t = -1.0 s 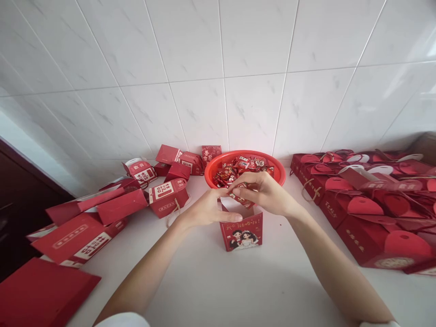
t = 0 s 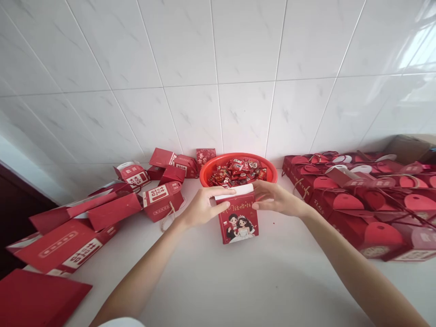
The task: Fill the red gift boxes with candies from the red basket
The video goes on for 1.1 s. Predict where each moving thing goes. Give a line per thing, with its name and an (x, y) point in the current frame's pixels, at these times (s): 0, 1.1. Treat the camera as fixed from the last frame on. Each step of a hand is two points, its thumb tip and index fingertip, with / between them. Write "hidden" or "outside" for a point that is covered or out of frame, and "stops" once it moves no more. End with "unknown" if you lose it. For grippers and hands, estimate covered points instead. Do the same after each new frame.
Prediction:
red gift box with bride and groom picture: (237, 216) (250, 233)
left hand: (231, 203)/(237, 193) (239, 212)/(240, 205)
right hand: (251, 206)/(243, 190) (255, 195)/(253, 205)

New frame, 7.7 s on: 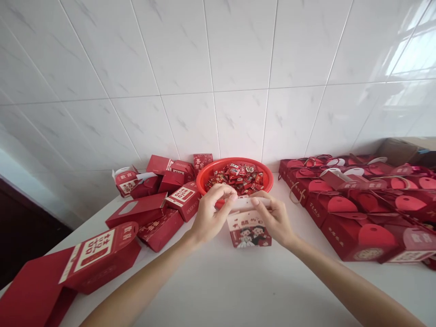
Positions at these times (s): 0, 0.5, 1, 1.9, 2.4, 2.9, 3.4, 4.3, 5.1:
handful of red wrapped candies: hidden hidden hidden (257, 165) (256, 167) (262, 165) (261, 165) (259, 161) (261, 154)
left hand: (235, 195)/(237, 198) (237, 202)/(240, 205) (234, 189)/(238, 199) (251, 175)/(249, 171) (245, 170)/(251, 166) (246, 174)/(246, 170) (244, 158)/(243, 162) (252, 163)/(250, 162) (233, 170)/(236, 169)
right hand: (252, 197)/(252, 207) (264, 181)/(257, 195) (242, 182)/(244, 180) (255, 152)/(253, 163) (255, 155)/(259, 161) (263, 154)/(263, 160) (260, 158)/(261, 160) (262, 156)/(266, 158) (264, 150)/(265, 149)

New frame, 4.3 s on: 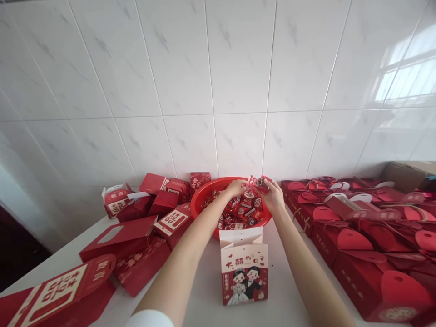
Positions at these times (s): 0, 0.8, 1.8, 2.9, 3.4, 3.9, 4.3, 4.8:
handful of red wrapped candies: (259, 184) (261, 178) (260, 180) (254, 226) (246, 222) (246, 224) (246, 231) hidden
left hand: (251, 185)/(250, 184) (231, 193)/(234, 192) (241, 187)/(239, 183) (240, 237)/(238, 232) (245, 256)/(240, 226) (245, 257)/(241, 232) (245, 257)/(242, 226) (241, 242)/(242, 230)
right hand: (262, 180)/(266, 181) (264, 174)/(265, 172) (261, 177)/(259, 174) (249, 223)/(251, 219) (243, 218)/(241, 214) (248, 233)/(242, 232) (246, 226)/(246, 231) (256, 219)/(250, 209)

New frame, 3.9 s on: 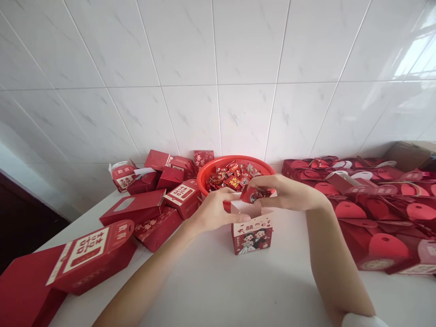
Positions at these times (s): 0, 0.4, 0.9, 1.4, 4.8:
left hand: (251, 220)/(247, 202) (251, 220)/(248, 197) (248, 209)/(248, 199) (240, 209)/(245, 186) (194, 189)/(190, 169)
right hand: (256, 200)/(250, 199) (253, 195)/(253, 198) (264, 187)/(258, 180) (261, 204)/(268, 210) (378, 188)/(371, 184)

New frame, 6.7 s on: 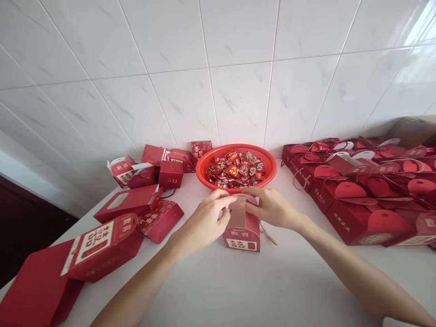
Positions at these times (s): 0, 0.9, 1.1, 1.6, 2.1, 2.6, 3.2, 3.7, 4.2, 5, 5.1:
handful of red wrapped candies: hidden hidden hidden hidden (252, 155) (256, 151) (253, 150) (255, 153) (256, 152) (260, 148) (260, 148)
left hand: (228, 208)/(244, 199) (238, 236)/(234, 196) (241, 227)/(238, 196) (226, 168)/(228, 167) (238, 159)/(238, 157) (236, 160)/(233, 157) (247, 151)/(244, 147) (253, 151)/(256, 149) (241, 166)/(245, 159) (248, 172)/(254, 170) (248, 175)/(255, 173)
right hand: (243, 203)/(239, 199) (257, 209)/(248, 208) (257, 171)/(251, 172) (253, 179)/(249, 174) (251, 155)/(260, 158) (253, 153)/(259, 149) (250, 151)/(254, 152) (251, 151)/(254, 149) (252, 150)/(255, 149) (258, 150)/(263, 147) (259, 150)/(264, 147)

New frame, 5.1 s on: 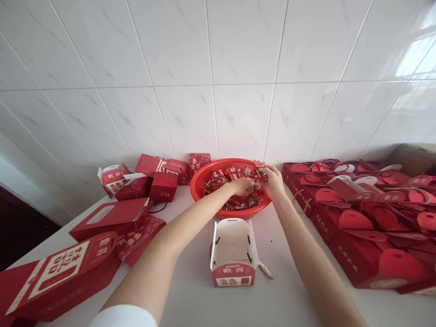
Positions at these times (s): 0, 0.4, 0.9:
left hand: (246, 193)/(254, 192) (248, 189)/(244, 189) (246, 187)/(239, 191)

